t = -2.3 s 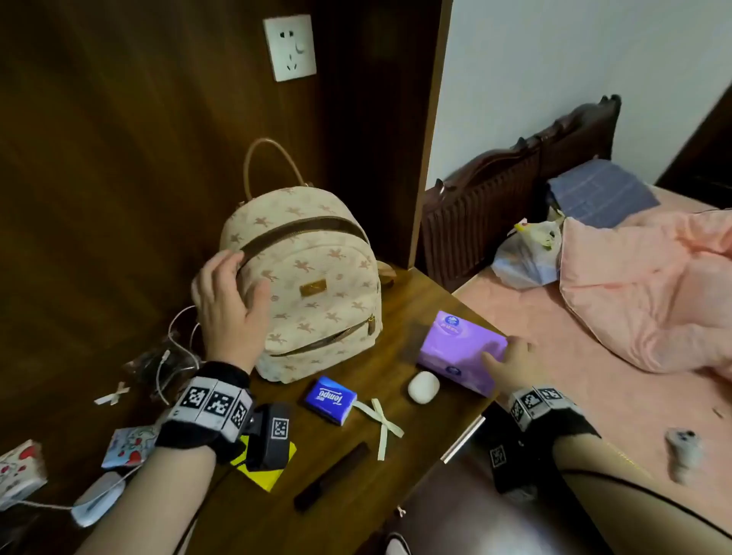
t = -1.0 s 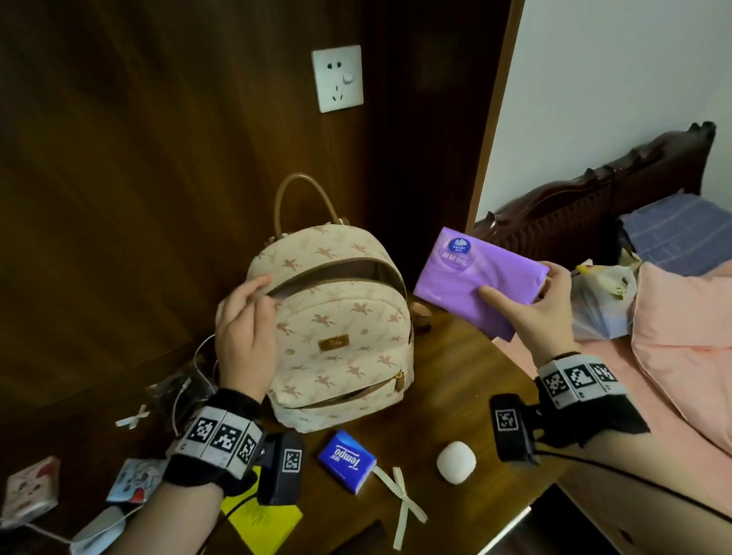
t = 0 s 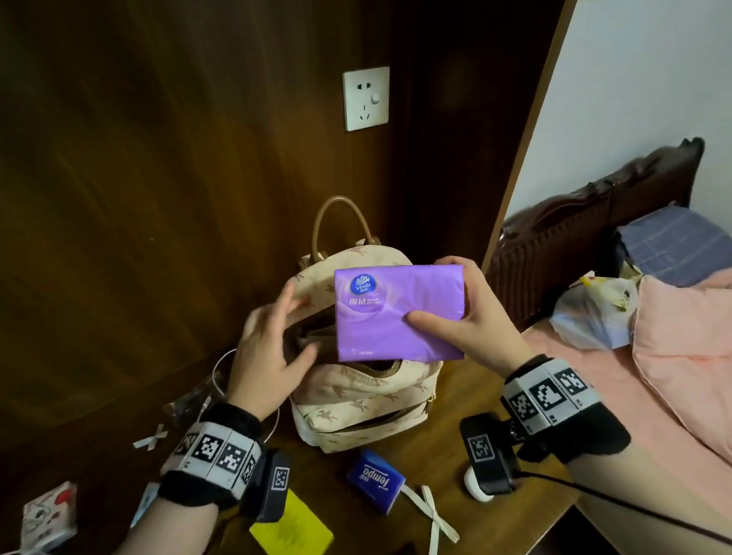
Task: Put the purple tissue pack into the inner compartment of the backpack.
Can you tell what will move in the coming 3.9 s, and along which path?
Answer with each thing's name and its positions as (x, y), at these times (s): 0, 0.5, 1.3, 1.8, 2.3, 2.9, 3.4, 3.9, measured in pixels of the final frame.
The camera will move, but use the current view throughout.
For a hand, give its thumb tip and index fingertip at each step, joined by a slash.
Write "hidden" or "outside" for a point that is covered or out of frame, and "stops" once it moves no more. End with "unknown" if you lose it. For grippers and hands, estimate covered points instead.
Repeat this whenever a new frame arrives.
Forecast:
purple tissue pack: (399, 312) (374, 345) (357, 359) (354, 362) (350, 369) (354, 388) (345, 383) (342, 377)
cream patterned backpack: (364, 355) (364, 354) (376, 367) (370, 372) (379, 374) (391, 389) (389, 384) (380, 381)
left hand: (325, 349)/(291, 276) (332, 389)/(305, 302) (326, 396)/(323, 302) (318, 396)/(315, 366) (320, 391)/(328, 331) (322, 407)/(333, 328) (318, 403)/(334, 326) (320, 390)/(328, 329)
right hand: (413, 317)/(435, 265) (378, 347)/(407, 291) (360, 362)/(384, 317) (378, 377)/(366, 321) (366, 359)/(385, 353) (360, 394)/(388, 375) (356, 386)/(363, 393) (348, 381)/(366, 384)

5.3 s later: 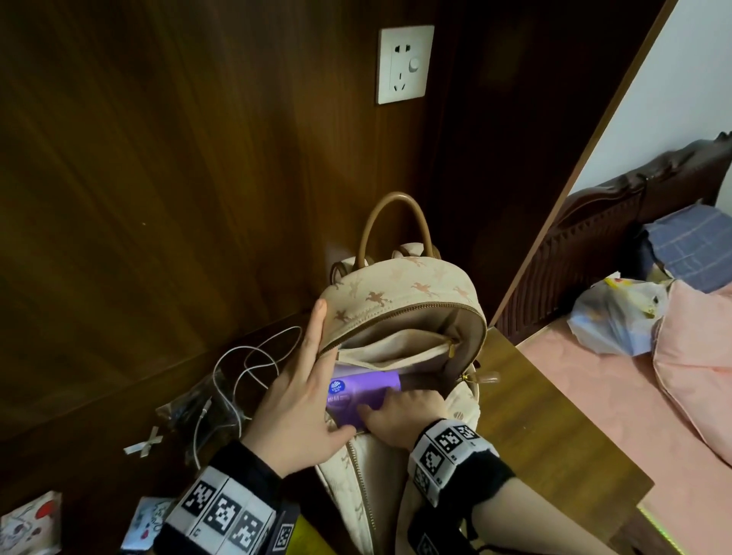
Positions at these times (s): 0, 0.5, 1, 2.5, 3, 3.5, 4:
purple tissue pack: (361, 395) (365, 394) (393, 456) stops
purple tissue pack with white slit: hidden hidden hidden outside outside outside (152, 426)
cream patterned backpack: (398, 379) (393, 379) (381, 351) stops
left hand: (366, 424)/(346, 335) (363, 420)/(341, 353) (306, 462)/(275, 389) outside outside outside (45, 444)/(46, 404)
right hand: (361, 400)/(389, 399) (344, 400)/(368, 395) (329, 426)/(324, 398) outside outside outside (214, 438)/(240, 400)

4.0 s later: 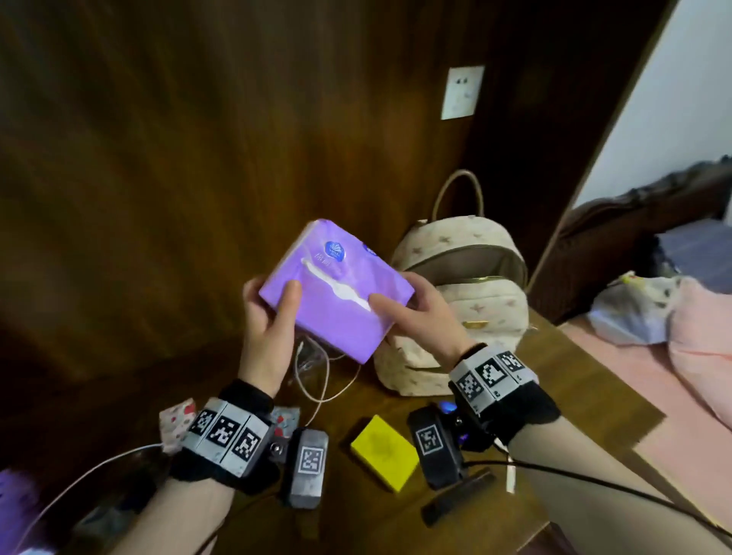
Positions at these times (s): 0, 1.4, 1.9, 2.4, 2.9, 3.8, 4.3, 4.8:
purple tissue pack with white slit: (336, 289) (474, 280) (458, 283) (453, 303) (468, 305) (472, 312) (474, 290) (458, 302)
cream patterned backpack: (457, 303) (431, 322) (432, 331) (435, 334) (444, 334) (437, 334) (439, 328) (437, 328)
left hand: (297, 281)/(276, 275) (445, 342)/(426, 265) (448, 346)/(426, 269) (447, 341)/(423, 262) (446, 341)/(425, 271) (401, 309)/(424, 274) (406, 315)/(405, 304) (416, 318)/(420, 275)
right hand: (371, 300)/(379, 286) (487, 273)/(472, 245) (475, 294)/(487, 260) (470, 308)/(466, 288) (495, 312)/(486, 285) (499, 328)/(492, 299) (496, 299)/(505, 264) (478, 298)/(482, 276)

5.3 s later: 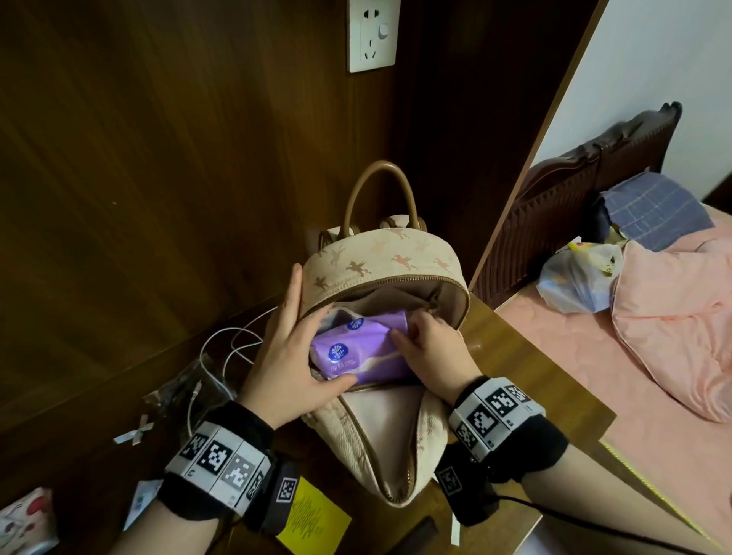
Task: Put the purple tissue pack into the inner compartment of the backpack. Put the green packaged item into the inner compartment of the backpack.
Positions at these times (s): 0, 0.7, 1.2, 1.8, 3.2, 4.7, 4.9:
purple tissue pack with white slit: (361, 348) (368, 354) (367, 353) (365, 355) (379, 366) hidden hidden
left hand: (355, 381)/(338, 300) (360, 389)/(361, 293) (362, 388)/(354, 293) (365, 393)/(356, 295) (356, 362)/(352, 297) (206, 533)/(213, 499) outside
right hand: (391, 329)/(410, 333) (396, 355)/(405, 345) (389, 349)/(413, 340) (381, 367)/(388, 343) (398, 337)/(392, 339) (393, 441)/(397, 462) (307, 474)/(309, 495)

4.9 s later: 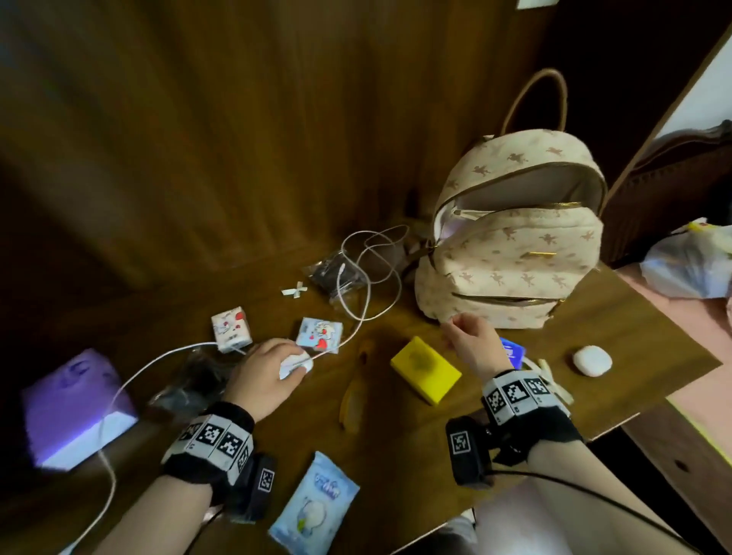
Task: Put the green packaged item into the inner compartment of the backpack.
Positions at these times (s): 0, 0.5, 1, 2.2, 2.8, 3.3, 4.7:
green floral box: hidden outside outside (371, 245) (663, 108) (656, 158) (577, 217)
left hand: (303, 365)/(304, 349) (36, 510)/(26, 499) outside (380, 289)/(354, 218) (511, 188)/(511, 186) (534, 227)/(529, 180) (580, 245)/(542, 191)
right hand: (441, 321)/(443, 333) (253, 377)/(246, 380) (191, 418)/(189, 423) (389, 234)/(399, 204) (716, 104)/(720, 90) (689, 157)/(693, 133) (577, 218)/(576, 193)

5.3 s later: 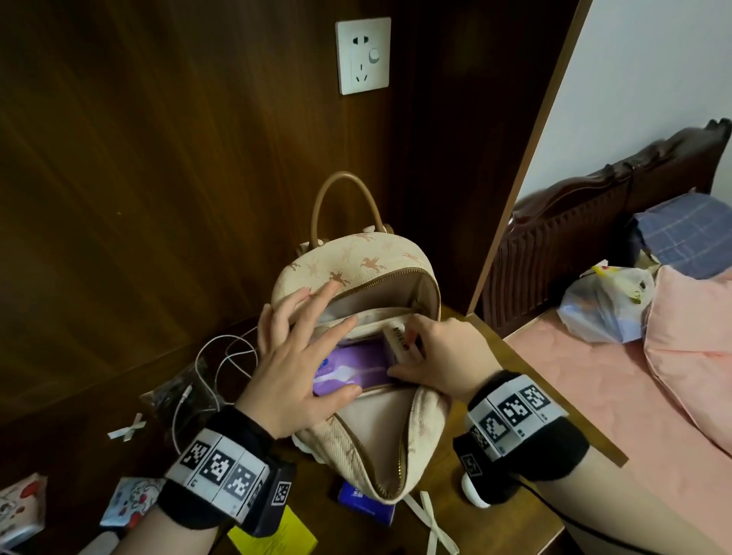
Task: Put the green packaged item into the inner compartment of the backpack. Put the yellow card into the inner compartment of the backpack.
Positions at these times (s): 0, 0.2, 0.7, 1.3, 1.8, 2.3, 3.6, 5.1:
green floral box: (399, 341) (393, 357) (396, 366) (392, 365) (395, 358) (399, 357) hidden hidden
yellow card box: (278, 534) (278, 534) (278, 534) (278, 534) (278, 534) (278, 534) (286, 542) (473, 293)
left hand: (360, 391)/(361, 324) (360, 393)/(358, 325) (362, 393)/(358, 328) (364, 392)/(358, 328) (359, 380)/(354, 322) (338, 350)/(350, 321) outside/(295, 510) (375, 366)/(361, 276)
right hand: (387, 364)/(408, 333) (387, 369)/(399, 350) (399, 368)/(383, 354) (389, 367)/(383, 341) (388, 359)/(383, 339) (405, 337)/(402, 330) (399, 472)/(407, 493) (509, 281)/(510, 260)

